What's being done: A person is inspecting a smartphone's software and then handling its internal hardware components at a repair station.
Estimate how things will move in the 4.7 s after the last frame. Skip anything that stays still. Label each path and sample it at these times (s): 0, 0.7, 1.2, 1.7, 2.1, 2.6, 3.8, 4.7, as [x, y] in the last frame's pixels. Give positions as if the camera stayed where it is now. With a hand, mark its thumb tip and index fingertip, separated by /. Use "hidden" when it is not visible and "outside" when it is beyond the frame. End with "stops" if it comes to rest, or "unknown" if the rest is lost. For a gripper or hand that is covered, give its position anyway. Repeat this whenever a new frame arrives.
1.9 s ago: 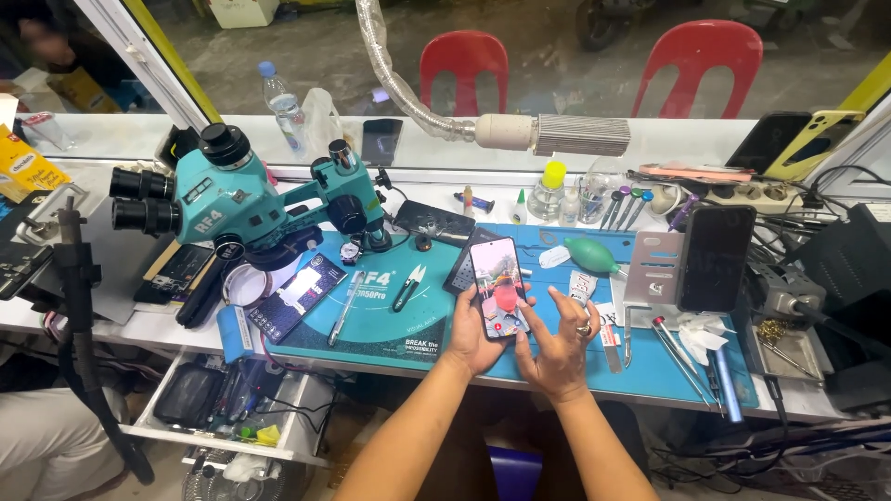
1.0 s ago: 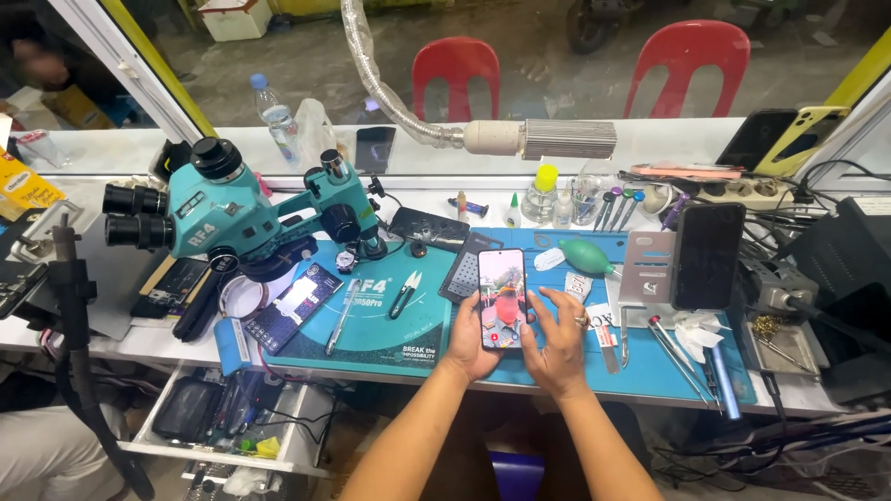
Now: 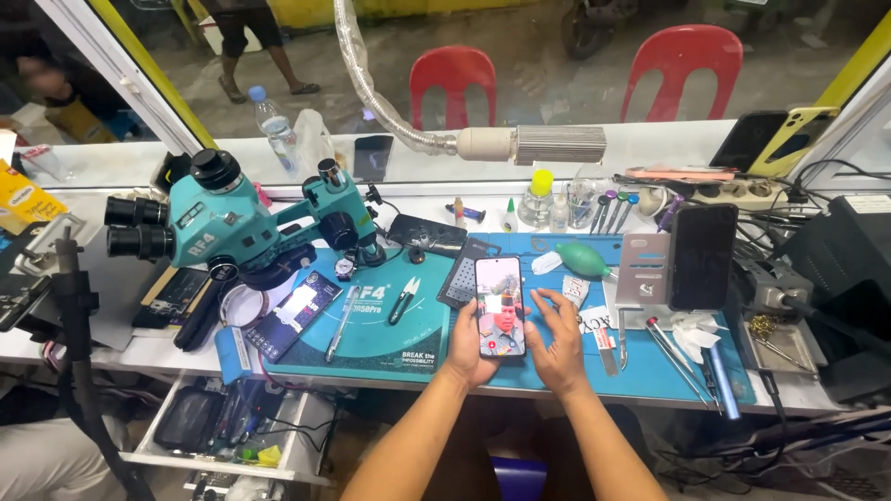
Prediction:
smartphone with exposed back: [500, 306] [496, 305] [479, 300] [476, 319] [474, 316] [483, 317] [510, 337] [506, 337]
flat metal blade tool with red label: [606, 347] [606, 347] [606, 347] [606, 347] [606, 347] [611, 338] [606, 330] [594, 323]
left hand: [476, 297]/[509, 293] [476, 298]/[505, 290] [486, 302]/[511, 304] [449, 297]/[497, 286] [436, 297]/[495, 284] [452, 300]/[501, 288] [507, 338]/[534, 325] [503, 339]/[536, 326]
right hand: [530, 323]/[531, 294] [513, 326]/[517, 304] [479, 352]/[475, 325] [555, 352]/[552, 333] [614, 358]/[614, 344] [612, 361]/[611, 345] [584, 353]/[666, 300] [577, 331]/[568, 316]

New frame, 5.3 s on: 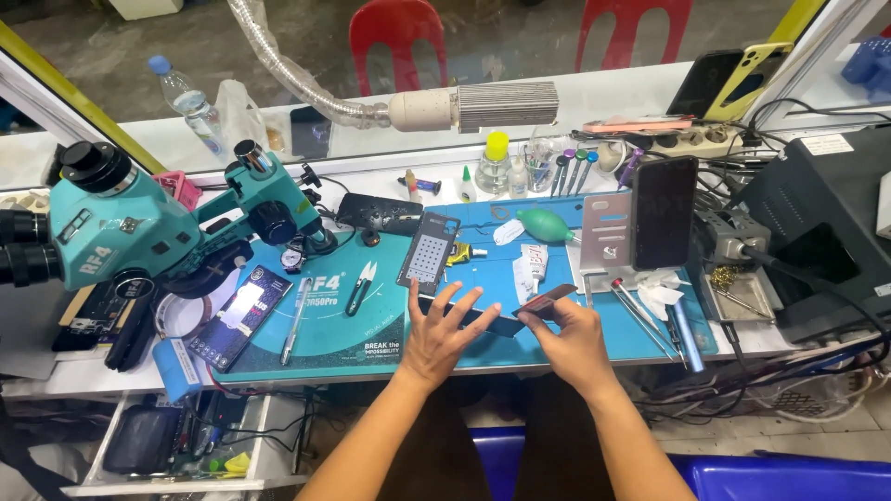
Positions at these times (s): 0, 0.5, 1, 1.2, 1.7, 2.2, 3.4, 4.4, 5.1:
smartphone with exposed back: [472, 316] [470, 316] [469, 317] [469, 316] [466, 312] [470, 312] [435, 307] [425, 305] [421, 306]
flat metal blade tool with red label: [547, 298] [545, 299] [542, 305] [541, 310] [511, 361] [558, 304] [601, 301] stops
left hand: [471, 318]/[500, 308] [468, 319]/[500, 308] [470, 318]/[499, 307] [471, 318]/[498, 306] [470, 317]/[498, 302] [467, 315]/[494, 300] [439, 293]/[465, 288] [422, 290]/[450, 288] [408, 290]/[437, 282]
right hand: [518, 315]/[527, 312] [517, 316]/[523, 311] [519, 317]/[520, 314] [518, 319]/[515, 321] [510, 329]/[508, 332] [561, 330]/[568, 295] [468, 300]/[465, 296] [476, 312]/[476, 314] [478, 283]/[476, 293]

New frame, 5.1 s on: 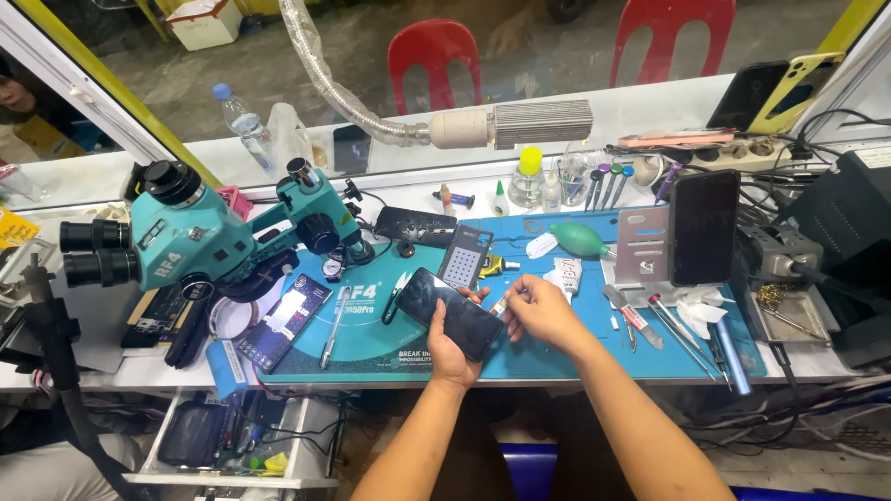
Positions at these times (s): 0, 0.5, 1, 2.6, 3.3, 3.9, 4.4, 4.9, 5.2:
smartphone with exposed back: [451, 315] [448, 316] [450, 312] [481, 288] [485, 297] stops
flat metal blade tool with red label: [633, 317] [633, 317] [633, 317] [633, 317] [633, 312] [592, 328] [591, 339] [585, 339] [579, 338]
small SIM card tray: [501, 305] [486, 268] [466, 251] hidden hidden hidden hidden hidden hidden
left hand: [439, 299]/[467, 292] [429, 300]/[464, 291] [432, 300]/[475, 294] [458, 286]/[498, 269] [459, 294]/[500, 275] [467, 298]/[495, 277] [473, 301]/[495, 275] [499, 304]/[495, 280] [511, 309]/[489, 285]
right hand: [508, 294]/[505, 303] [495, 255]/[496, 259] [467, 245]/[468, 246] [678, 500]/[666, 486] [649, 337]/[649, 333] [585, 336]/[582, 329] [548, 338]/[552, 335] [544, 338]/[547, 338] [542, 334]/[545, 335]

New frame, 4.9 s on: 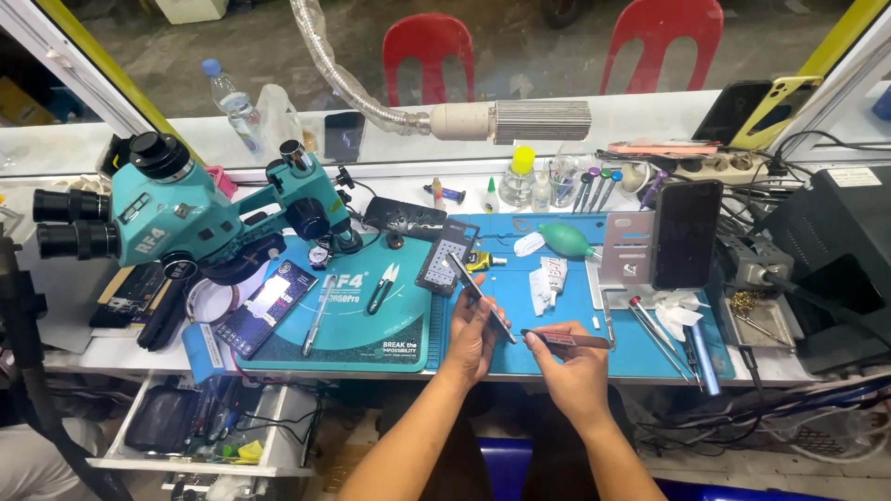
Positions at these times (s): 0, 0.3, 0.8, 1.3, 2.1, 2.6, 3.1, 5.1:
smartphone with exposed back: [480, 296] [478, 295] [473, 295] [471, 296] [462, 294] [464, 296] [468, 297] [490, 284]
flat metal blade tool with red label: [569, 338] [564, 336] [558, 334] [554, 337] [507, 357] [529, 328] [551, 325] hidden
left hand: [487, 300]/[483, 276] [499, 306]/[478, 282] [499, 305]/[470, 280] [502, 305]/[466, 280] [495, 292]/[460, 281] [487, 291]/[455, 278] [491, 292]/[458, 277] [500, 313]/[476, 245]
right hand: [531, 336]/[533, 335] [528, 332]/[531, 332] [525, 332]/[528, 333] [524, 332]/[531, 337] [499, 323]/[502, 328] [504, 313]/[516, 327] [511, 311]/[524, 324] [558, 437]/[593, 453]

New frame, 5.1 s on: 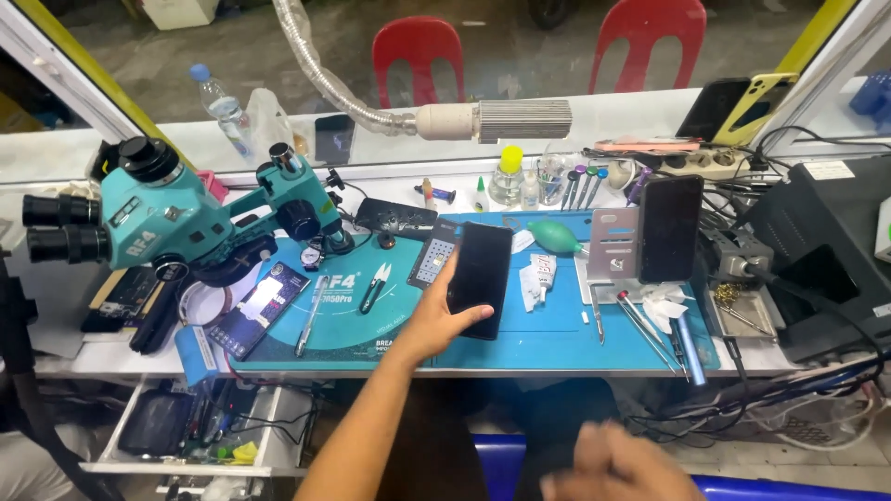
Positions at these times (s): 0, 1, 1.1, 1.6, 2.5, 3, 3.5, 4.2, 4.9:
smartphone with exposed back: [479, 280] [506, 320] [507, 319] [514, 317] [495, 321] [499, 319] [478, 316] [478, 316] [464, 322]
flat metal blade tool with red label: hidden [558, 298] [552, 294] [555, 300] [525, 335] [579, 317] [555, 321] [554, 322] [542, 319]
left hand: [488, 308]/[465, 242] [538, 337]/[497, 312] [539, 339]/[500, 311] [539, 330]/[507, 311] [518, 321]/[490, 314] [528, 327]/[494, 301] [509, 318]/[469, 293] [510, 317]/[469, 297] [470, 300]/[429, 294]
right hand: [544, 428]/[578, 443] [521, 305]/[521, 299] [517, 304]/[519, 299] [522, 304]/[527, 301] [510, 323]/[512, 319] [533, 318]/[544, 315] [504, 311]/[521, 315] [504, 311]/[520, 319] [509, 308]/[518, 309]

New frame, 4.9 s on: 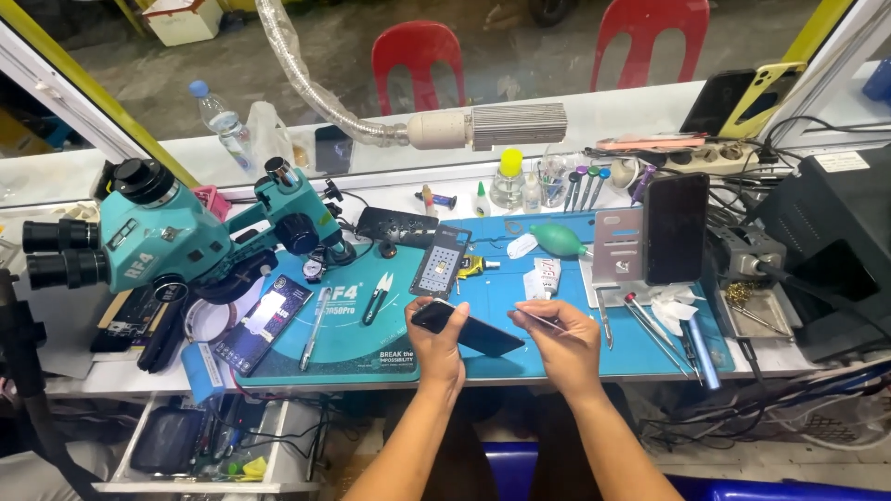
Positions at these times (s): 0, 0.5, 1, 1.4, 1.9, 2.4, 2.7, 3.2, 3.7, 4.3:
smartphone with exposed back: [466, 328] [460, 328] [449, 325] [456, 329] [448, 327] [461, 327] [460, 326] [450, 323] [448, 328] [466, 331]
flat metal blade tool with red label: [546, 323] [528, 331] [488, 373] [511, 332] [495, 341] [534, 327] [529, 329] [481, 374] [499, 339] [555, 320]
right hand: [511, 313]/[521, 313] [487, 325]/[494, 325] [482, 344]/[482, 336] [480, 327]/[489, 333] [476, 327]/[486, 337] [495, 326]/[505, 327] [492, 328]/[500, 331] [486, 338]/[482, 340] [482, 328]/[487, 334] [517, 321]/[524, 317]

